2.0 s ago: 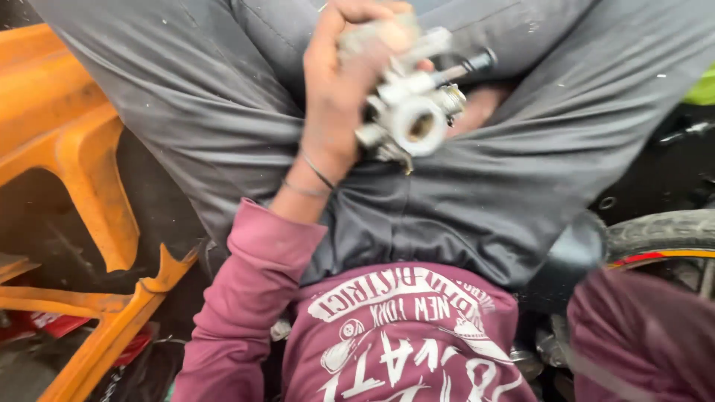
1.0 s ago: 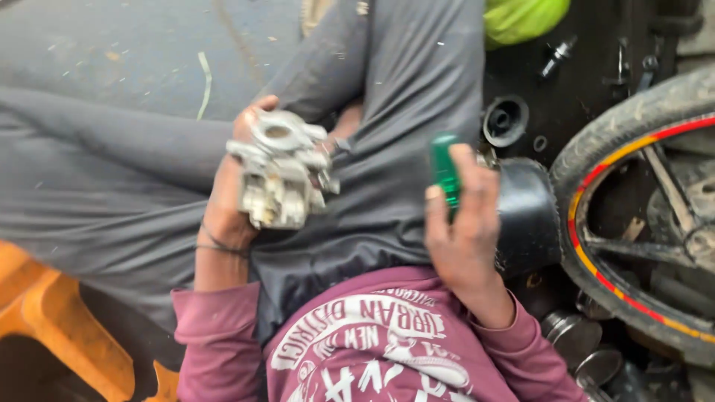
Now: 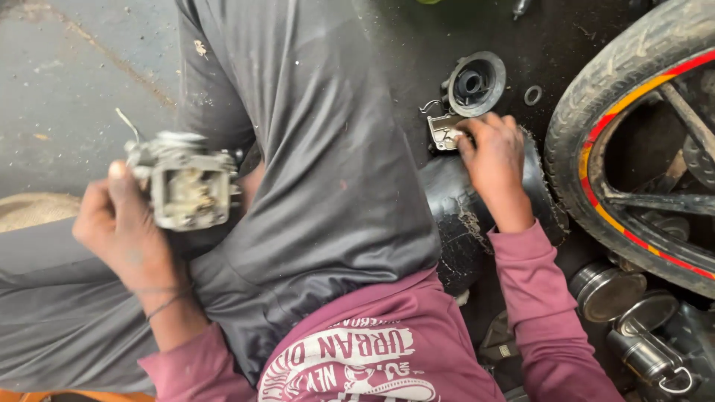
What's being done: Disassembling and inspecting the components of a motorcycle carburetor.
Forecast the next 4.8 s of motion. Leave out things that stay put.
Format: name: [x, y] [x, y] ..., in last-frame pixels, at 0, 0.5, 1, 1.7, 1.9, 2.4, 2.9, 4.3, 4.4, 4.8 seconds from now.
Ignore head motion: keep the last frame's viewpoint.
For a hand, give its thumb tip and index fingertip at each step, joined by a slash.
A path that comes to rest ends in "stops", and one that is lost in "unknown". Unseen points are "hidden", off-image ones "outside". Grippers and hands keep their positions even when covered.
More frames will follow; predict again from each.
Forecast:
silver carburetor body: [188, 184] [206, 147] [196, 160] [196, 160] [196, 160] [196, 160] [196, 160] [196, 160] [196, 160] [212, 154]
square metal float bowl: [447, 133] [447, 131] [427, 166] [427, 241] [450, 235] [446, 175] [433, 85] [430, 61] stops
left hand: [114, 168]/[143, 193] [221, 158]/[178, 146] [354, 185]/[366, 126] [451, 227]/[444, 208] [493, 273]/[489, 233] [416, 104]/[455, 130] [457, 144]/[454, 122] [439, 203]/[449, 182] [430, 202]/[435, 184] [242, 146]/[182, 106]
right hand: [461, 140]/[463, 126] [451, 153]/[450, 146] [436, 207]/[436, 185] [436, 196]/[413, 202] [444, 187]/[424, 198] [463, 170]/[438, 159] [443, 97]/[438, 120] [450, 180]/[437, 158] [450, 181]/[438, 163] [466, 173]/[456, 163]

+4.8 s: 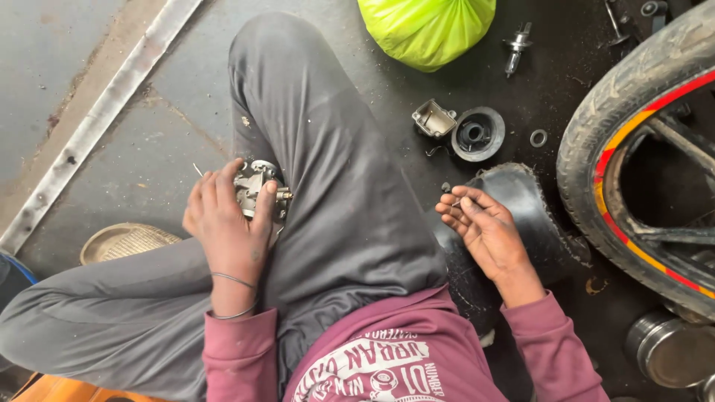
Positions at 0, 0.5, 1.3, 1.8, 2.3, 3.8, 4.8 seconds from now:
silver carburetor body: [252, 192] [225, 182] outside [40, 303] [258, 187] stops
black twin carburetor float: hidden hidden [343, 120] [345, 104] [369, 151] [217, 266] [255, 255]
left hand: [274, 186]/[234, 161] [239, 192]/[202, 156] [56, 287]/[1, 262] [114, 288]/[24, 313] [213, 195]/[217, 178] [241, 274]/[216, 234] [310, 270]/[273, 227]
right hand: [466, 201]/[456, 193] [472, 212]/[461, 204] [388, 158]/[382, 159] [356, 122]/[353, 92] [373, 168]/[396, 116] [293, 266]/[263, 222] [350, 247]/[342, 240]

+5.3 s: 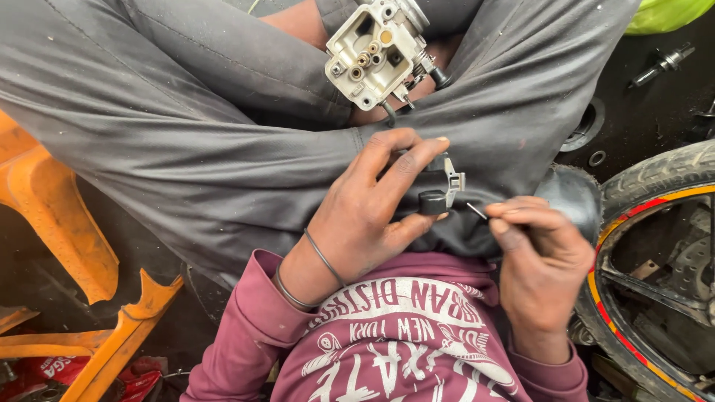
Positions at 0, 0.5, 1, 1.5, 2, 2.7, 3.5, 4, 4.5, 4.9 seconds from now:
black twin carburetor float: [440, 183] [446, 195] [449, 217] [443, 218] [436, 216] [435, 212] [431, 209] [427, 211] [423, 210] [421, 207]
thin metal hinge pin: [477, 211] [494, 147] stops
tiny float needle valve: hidden [494, 206] [468, 220] [470, 223] [471, 223] [471, 218] [468, 216] [472, 214] [471, 212] [468, 208]
left hand: [436, 218]/[442, 140] [440, 229]/[449, 147] [440, 251]/[454, 175] [442, 253]/[456, 181] [440, 253]/[449, 180] [443, 248]/[449, 176] [446, 251]/[441, 175] [428, 250]/[443, 179] [428, 245]/[438, 180] [429, 242]/[438, 176]
right hand: [497, 223]/[506, 217] [509, 210]/[531, 179] [475, 223]/[499, 190] [474, 220]/[492, 179] [474, 219]/[492, 183] [477, 215]/[487, 180] [470, 219]/[475, 168] [471, 208]/[471, 153] stops

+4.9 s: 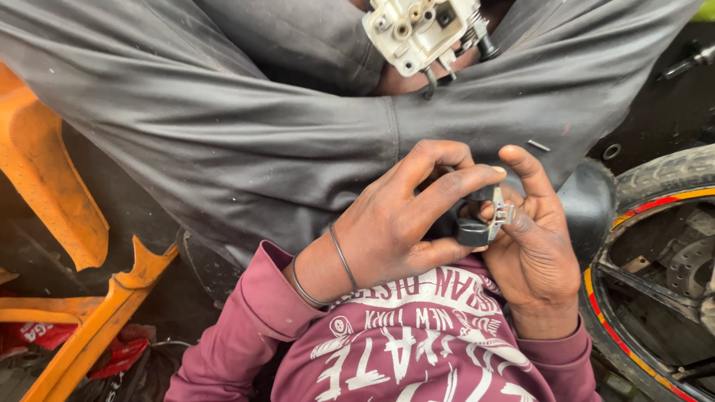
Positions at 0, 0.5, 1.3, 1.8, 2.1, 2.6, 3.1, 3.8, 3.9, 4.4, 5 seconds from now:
black twin carburetor float: [479, 216] [477, 213] [469, 210] [468, 212] [453, 205] [439, 179] [439, 157] [435, 169] [436, 173] [431, 163] [443, 177]
thin metal hinge pin: [538, 145] [538, 145] [538, 145] [538, 145] [538, 145] [530, 164] [484, 166] [474, 165] [473, 169] [464, 169] [469, 180]
tiny float needle valve: [504, 213] [490, 211] [479, 213] [477, 212] hidden hidden hidden hidden hidden hidden hidden
left hand: [465, 248]/[492, 179] [467, 246]/[492, 166] [461, 237]/[485, 163] [460, 239]/[485, 164] [453, 229]/[472, 154] [437, 203]/[450, 125] [470, 229]/[431, 93] [467, 236]/[423, 110] [466, 235]/[422, 112] [465, 229]/[410, 112] [463, 224]/[425, 118]
right hand: [509, 211]/[507, 153] [493, 208]/[489, 150] [483, 210]/[478, 157] [490, 207]/[485, 157] [521, 209]/[524, 172] [529, 174]/[546, 166] [496, 186]/[503, 165] [485, 180]/[488, 162] [482, 182]/[486, 164] [481, 182]/[484, 167] [468, 193]/[486, 179]

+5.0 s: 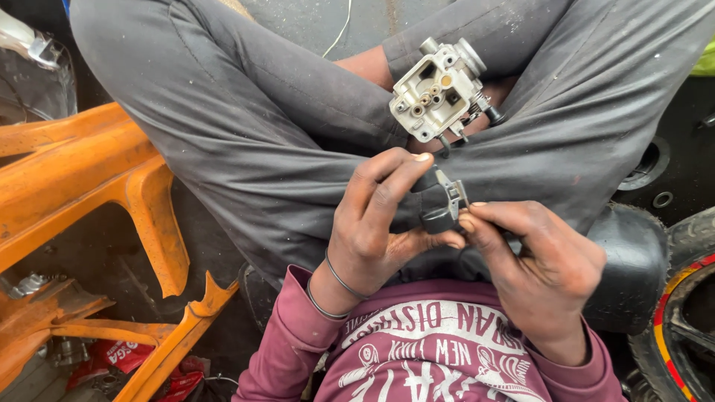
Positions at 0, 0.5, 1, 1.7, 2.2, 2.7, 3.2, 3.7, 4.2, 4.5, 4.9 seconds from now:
black twin carburetor float: [441, 201] [442, 209] [435, 201] [426, 182] [420, 174] [407, 193] [408, 199] [386, 208] [416, 281] [414, 284] [437, 281]
thin metal hinge pin: [465, 203] [466, 197] [459, 197] [446, 177] [437, 168] [431, 194] [436, 199] hidden hidden hidden hidden
left hand: [463, 241]/[422, 156] [459, 249]/[434, 169] [448, 229]/[430, 162] [433, 212]/[413, 144] [428, 203]/[400, 140] [416, 220]/[376, 155] [405, 231]/[389, 162] [388, 242]/[378, 143] [369, 303]/[454, 173] [377, 306]/[480, 211] [359, 303]/[445, 223]
right hand: [468, 215]/[481, 203] [471, 225]/[488, 191] [458, 220]/[463, 172] [452, 199]/[450, 158] [447, 193]/[440, 151] [442, 217]/[439, 179] [445, 222]/[446, 184] [463, 193]/[457, 157] [480, 275]/[426, 248] [479, 302]/[437, 276] [482, 311]/[453, 281]

